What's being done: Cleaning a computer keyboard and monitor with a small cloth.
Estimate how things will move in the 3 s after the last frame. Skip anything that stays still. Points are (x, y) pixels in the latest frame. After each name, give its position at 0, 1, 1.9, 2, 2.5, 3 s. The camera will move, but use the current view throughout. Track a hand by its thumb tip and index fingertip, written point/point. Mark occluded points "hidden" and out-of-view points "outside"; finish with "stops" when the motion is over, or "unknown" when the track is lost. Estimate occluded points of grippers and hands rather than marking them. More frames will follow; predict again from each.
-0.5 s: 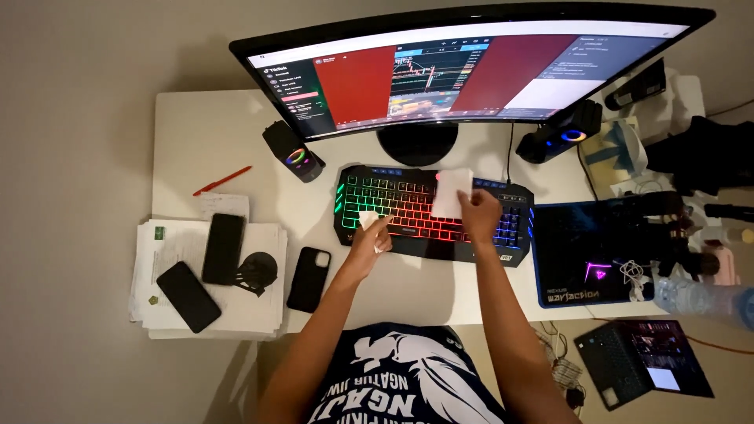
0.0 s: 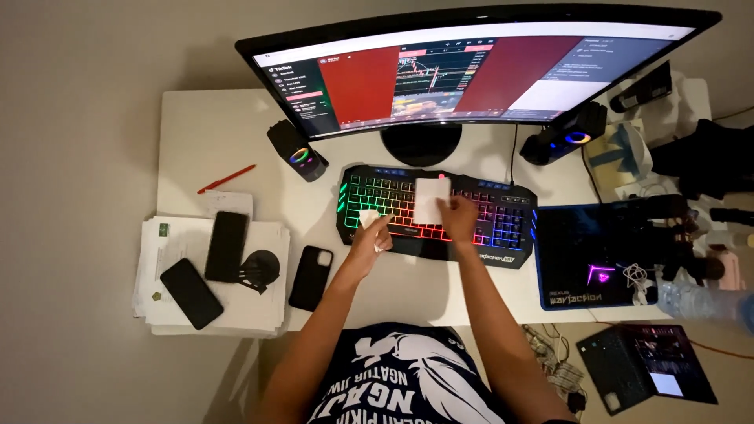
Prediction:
folded white cloth: (431, 200) (456, 194) (431, 194) (413, 199) (454, 193) (448, 207)
right hand: (437, 199)/(446, 202) (465, 192)/(470, 195) (438, 192)/(443, 194) (421, 197)/(427, 200) (464, 193)/(471, 196) (456, 206)/(462, 207)

